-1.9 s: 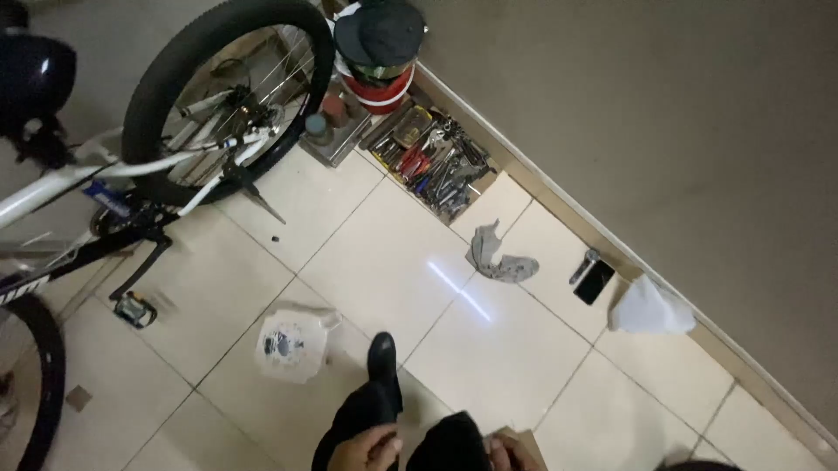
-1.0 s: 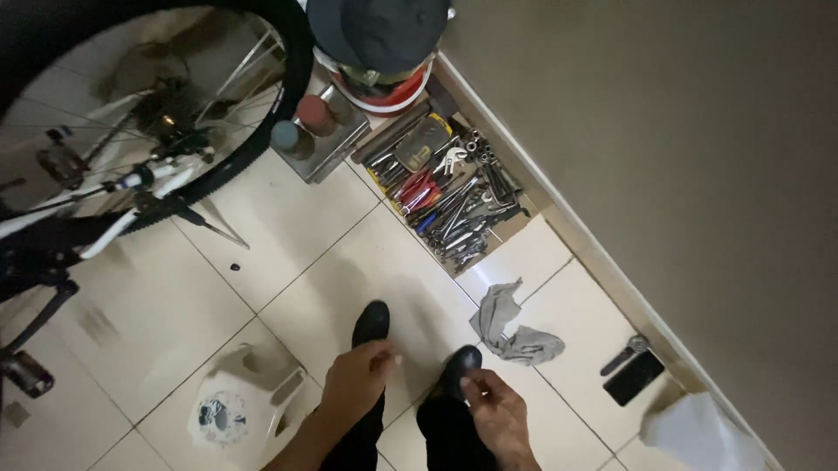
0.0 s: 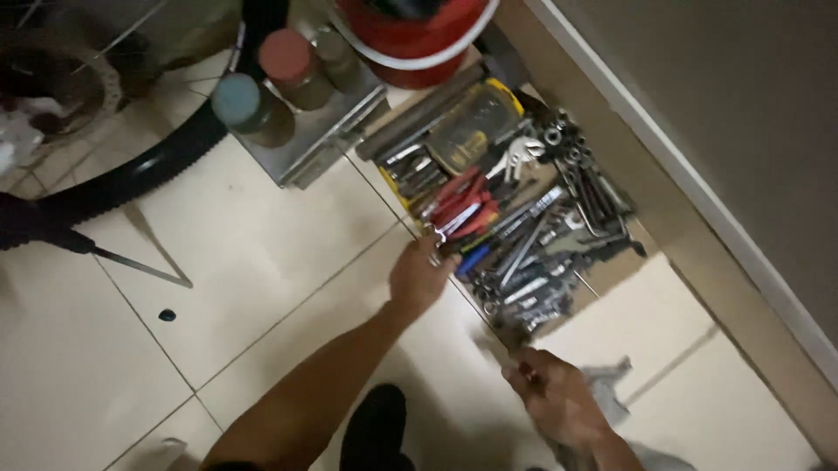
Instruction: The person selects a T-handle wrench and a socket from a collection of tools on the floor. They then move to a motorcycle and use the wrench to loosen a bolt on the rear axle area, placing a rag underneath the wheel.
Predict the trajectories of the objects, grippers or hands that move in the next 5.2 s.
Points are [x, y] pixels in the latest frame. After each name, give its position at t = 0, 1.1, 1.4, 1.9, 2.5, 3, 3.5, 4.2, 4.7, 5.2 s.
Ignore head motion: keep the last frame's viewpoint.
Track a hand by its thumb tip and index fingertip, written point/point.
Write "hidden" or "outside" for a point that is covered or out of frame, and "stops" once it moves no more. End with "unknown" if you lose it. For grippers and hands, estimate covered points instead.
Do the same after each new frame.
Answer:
yellow T-handle socket wrench: [397, 191] [397, 191] [397, 191] [397, 191] [397, 191] [397, 191] [397, 191] [397, 191] [397, 191] [395, 215]
yellow bit case with clear lid: [474, 126] [474, 126] [474, 126] [474, 126] [474, 128] [436, 109] stops
left hand: [457, 256]/[443, 238] [460, 264]/[450, 254] [447, 259]/[440, 252] [435, 227]/[412, 215] [475, 172]/[437, 119] [417, 149]/[393, 111] [417, 180]/[407, 169] [418, 212]/[416, 198] [427, 226]/[409, 204] [422, 226]/[397, 212]
right hand: [509, 371]/[511, 360] [488, 303]/[490, 271] [484, 311]/[493, 275] [478, 291]/[488, 265] [481, 290]/[491, 265] [480, 287]/[490, 263] [481, 289]/[490, 263] stops

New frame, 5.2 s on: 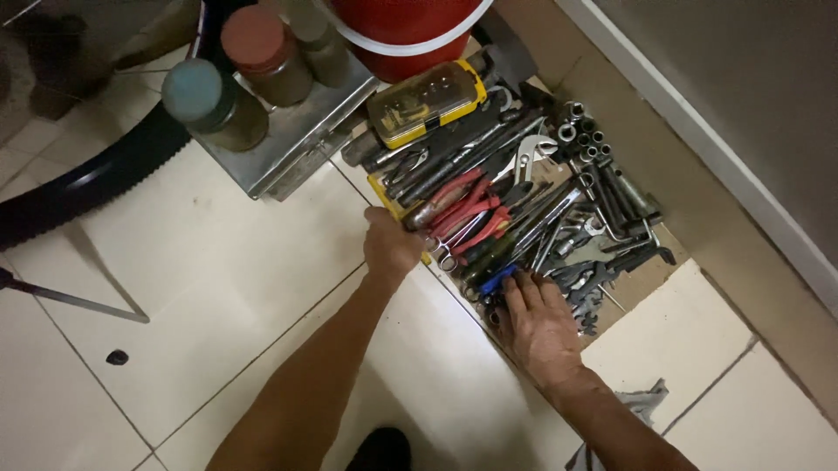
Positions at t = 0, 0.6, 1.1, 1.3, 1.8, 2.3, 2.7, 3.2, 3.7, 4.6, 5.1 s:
yellow T-handle socket wrench: [398, 216] [451, 227] [440, 302] [531, 321] [667, 394] [705, 454] outside outside [713, 464] [649, 456] [657, 452]
left hand: [419, 234]/[390, 219] [394, 271]/[391, 256] [367, 376]/[371, 353] [417, 408]/[429, 401] [467, 379]/[450, 388] [519, 332]/[531, 329] [531, 341]/[537, 320] [546, 351]/[535, 339] [561, 364]/[548, 356] [509, 301]/[506, 290] [573, 256]/[572, 235]
right hand: [496, 311]/[504, 279] [498, 312]/[505, 279] [485, 296]/[487, 278] [442, 339]/[441, 324] [586, 396]/[570, 422] [607, 442]/[593, 453] [617, 452]/[611, 465] [607, 447]/[605, 469] [609, 426]/[590, 438] [572, 446]/[561, 428] [575, 457]/[571, 450]

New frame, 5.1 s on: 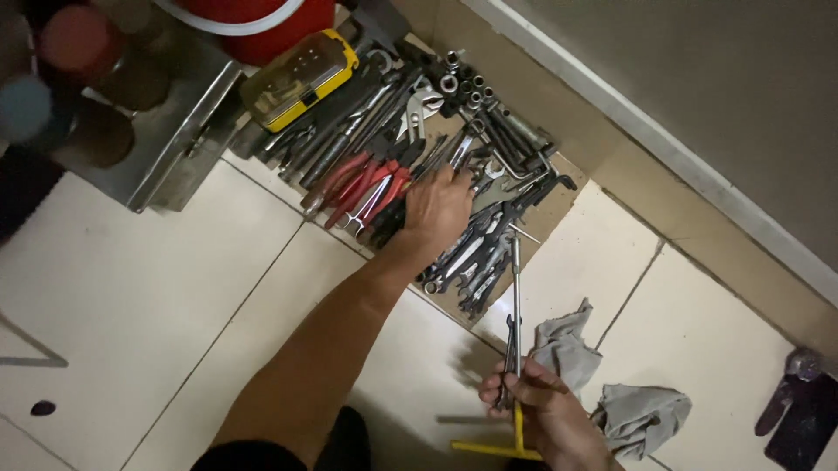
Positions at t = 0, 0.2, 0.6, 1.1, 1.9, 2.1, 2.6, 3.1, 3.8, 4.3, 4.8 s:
yellow T-handle socket wrench: [517, 343] [526, 346] [547, 343] [530, 334] [569, 308] [567, 315] [588, 336] [594, 332] [591, 321] [578, 303] [545, 316]
small dark open-end wrench: [511, 360] [513, 364] [538, 365] [520, 366] [548, 335] [551, 340] hidden hidden hidden [565, 333] [539, 335]
silver offset ring wrench: [446, 207] [447, 206] [449, 204] [452, 196] [531, 300] [545, 310] [580, 322] [583, 322] [579, 313] [563, 304] [528, 316]
left hand: [471, 194]/[467, 174] [491, 182]/[466, 191] [480, 160]/[469, 160] [456, 148]/[463, 144] [565, 240]/[551, 243] [571, 249]/[557, 258] [458, 231]/[446, 245] [426, 250]/[423, 249] [461, 254]/[459, 268] [517, 313]/[511, 311] [539, 328]/[542, 322]
right hand: [504, 381]/[500, 376] [511, 385]/[508, 361] [525, 355]/[531, 367] [516, 350]/[513, 364] [515, 333]/[525, 319] [529, 329]/[541, 351] [564, 330]/[566, 341] [566, 326]/[564, 330] [573, 337]/[564, 325] [556, 325]/[547, 311] [528, 344]/[517, 335]

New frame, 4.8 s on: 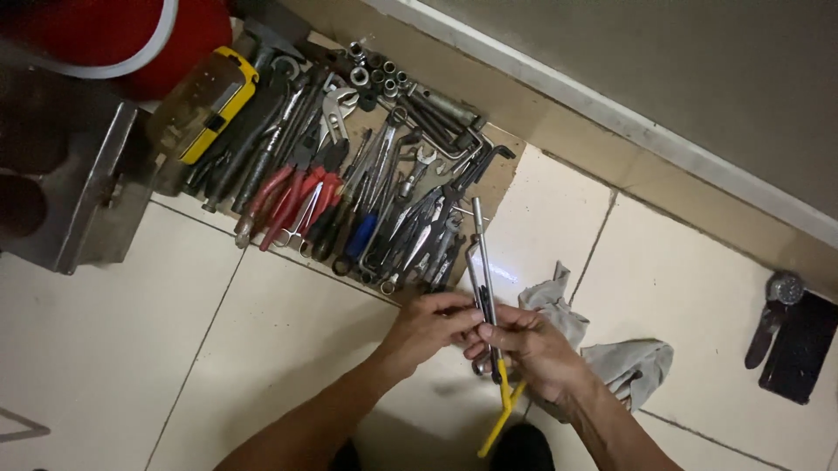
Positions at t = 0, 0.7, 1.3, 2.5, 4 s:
yellow T-handle socket wrench: [491, 301] [540, 299] [566, 319] [559, 314] [532, 293]
small dark open-end wrench: [487, 322] [532, 315] hidden hidden hidden
silver offset ring wrench: [477, 304] [526, 295] [556, 308] [549, 304] [518, 302]
left hand: [480, 316]/[486, 308] [469, 220]/[463, 221] [465, 173]/[466, 185] [475, 195]/[454, 198] [547, 287]/[541, 300]
right hand: [477, 333]/[467, 325] [518, 314]/[516, 304] [545, 324]/[545, 323] [537, 326]/[538, 320] [517, 329]/[506, 315]

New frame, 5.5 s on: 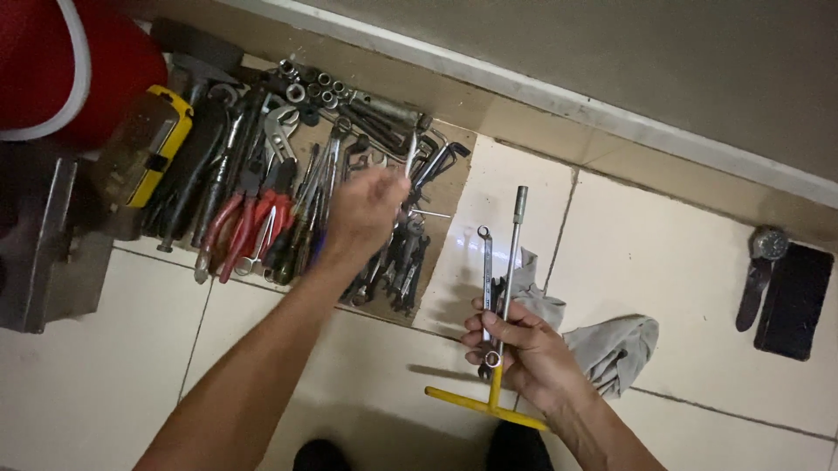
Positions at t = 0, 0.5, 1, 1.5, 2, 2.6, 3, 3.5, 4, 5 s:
yellow T-handle socket wrench: [507, 297] [504, 303] [504, 307] [466, 322] [464, 330] [476, 328] [475, 328] [442, 343] stops
small dark open-end wrench: [492, 324] [487, 326] [489, 328] [458, 348] [455, 358] [467, 353] [471, 354] [437, 364] stops
silver offset ring wrench: [488, 294] [486, 300] [487, 303] [450, 323] [444, 330] [462, 330] [467, 332] [429, 345] stops
silver L-shaped wrench: [411, 157] [421, 177] [406, 178] [399, 188] stops
left hand: [402, 179]/[405, 188] [412, 200]/[412, 220] [411, 220]/[418, 213] [400, 352]/[411, 347] [396, 361]/[407, 366] [410, 381]/[417, 388] [408, 383]/[413, 387] [411, 395]/[420, 401] [410, 400]/[421, 392] [329, 308]/[319, 299]
right hand: [484, 319]/[477, 308] [474, 324]/[475, 316] [474, 325]/[474, 319] [445, 346]/[441, 338] [442, 356]/[437, 336] [459, 350]/[452, 339] [461, 352]/[455, 340] [421, 377]/[420, 357] [429, 371]/[426, 358] [429, 374]/[426, 359]

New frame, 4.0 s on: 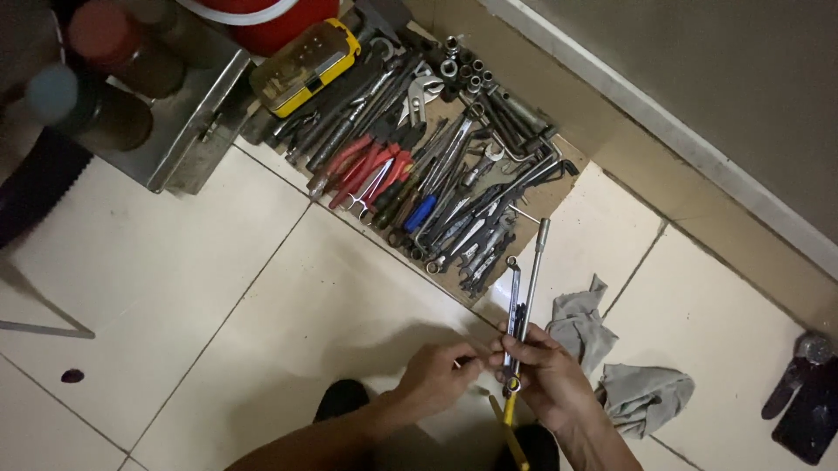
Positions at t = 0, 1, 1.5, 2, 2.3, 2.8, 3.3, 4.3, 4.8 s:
yellow T-handle socket wrench: [526, 321] [523, 322] [521, 322] [554, 306] [556, 299] [573, 297] [597, 289] hidden hidden
small dark open-end wrench: [517, 340] [515, 344] [513, 343] [541, 334] hidden hidden hidden hidden hidden
silver offset ring wrench: [512, 322] [510, 325] [508, 324] [539, 316] [528, 324] [552, 323] [568, 311] hidden hidden
dark steel combination wrench: [456, 238] [456, 238] [454, 231] [474, 249] [537, 297] [548, 303] [578, 305] hidden hidden
left hand: [479, 363]/[486, 361] [424, 260]/[415, 249] [419, 248]/[430, 249] [448, 271]/[459, 274] [496, 351]/[503, 333] [502, 355]/[504, 342] [492, 358]/[495, 352] unknown
right hand: [503, 343]/[503, 332] [501, 346]/[501, 333] [500, 344]/[501, 336] [517, 304]/[512, 334] [509, 302]/[503, 324] [528, 308]/[531, 327] [560, 291]/[549, 309] unknown

